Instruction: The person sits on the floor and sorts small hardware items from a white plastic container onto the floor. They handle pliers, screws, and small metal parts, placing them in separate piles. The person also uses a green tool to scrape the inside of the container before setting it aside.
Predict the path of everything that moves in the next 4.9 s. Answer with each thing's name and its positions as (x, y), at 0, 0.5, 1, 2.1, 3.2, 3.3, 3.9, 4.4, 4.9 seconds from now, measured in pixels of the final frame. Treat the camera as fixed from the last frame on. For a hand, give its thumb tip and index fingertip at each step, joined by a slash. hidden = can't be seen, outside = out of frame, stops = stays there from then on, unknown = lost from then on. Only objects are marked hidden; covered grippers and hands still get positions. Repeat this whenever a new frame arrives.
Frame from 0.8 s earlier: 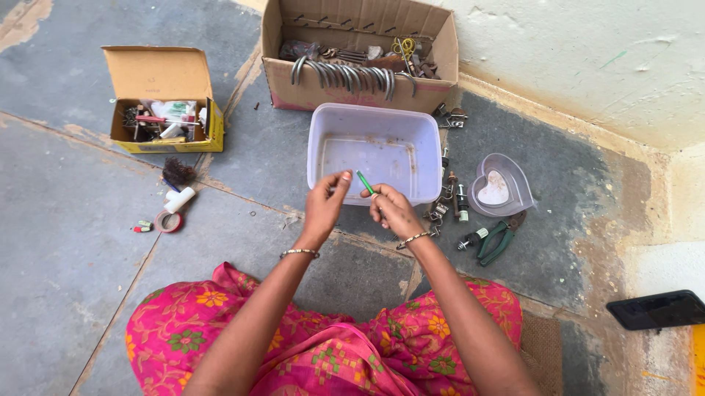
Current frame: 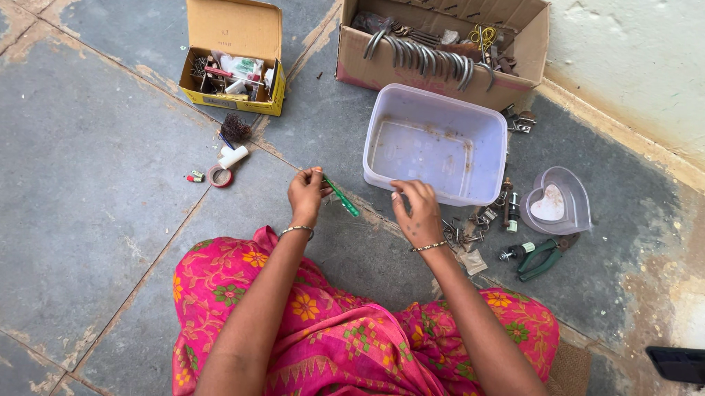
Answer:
green tester screwdriver: (340, 196) (314, 210) stops
white rectangular plastic container: (435, 145) (437, 145) (475, 122) (487, 139) (391, 130) stops
left hand: (318, 167)/(321, 170) (306, 178)/(302, 180) (333, 163)/(322, 154) (395, 161)/(358, 137) (356, 157)/(317, 133) (352, 157)/(314, 133) (405, 178)/(383, 138) (515, 211)/(523, 173) (524, 192)/(534, 161)
right hand: (393, 194)/(392, 182) (425, 192)/(419, 184) (506, 175)/(514, 162) (522, 195)/(520, 194) (393, 177)/(380, 171) (384, 174)/(373, 168) (448, 197)/(455, 175) (539, 210)/(560, 197) (540, 197)/(561, 185)

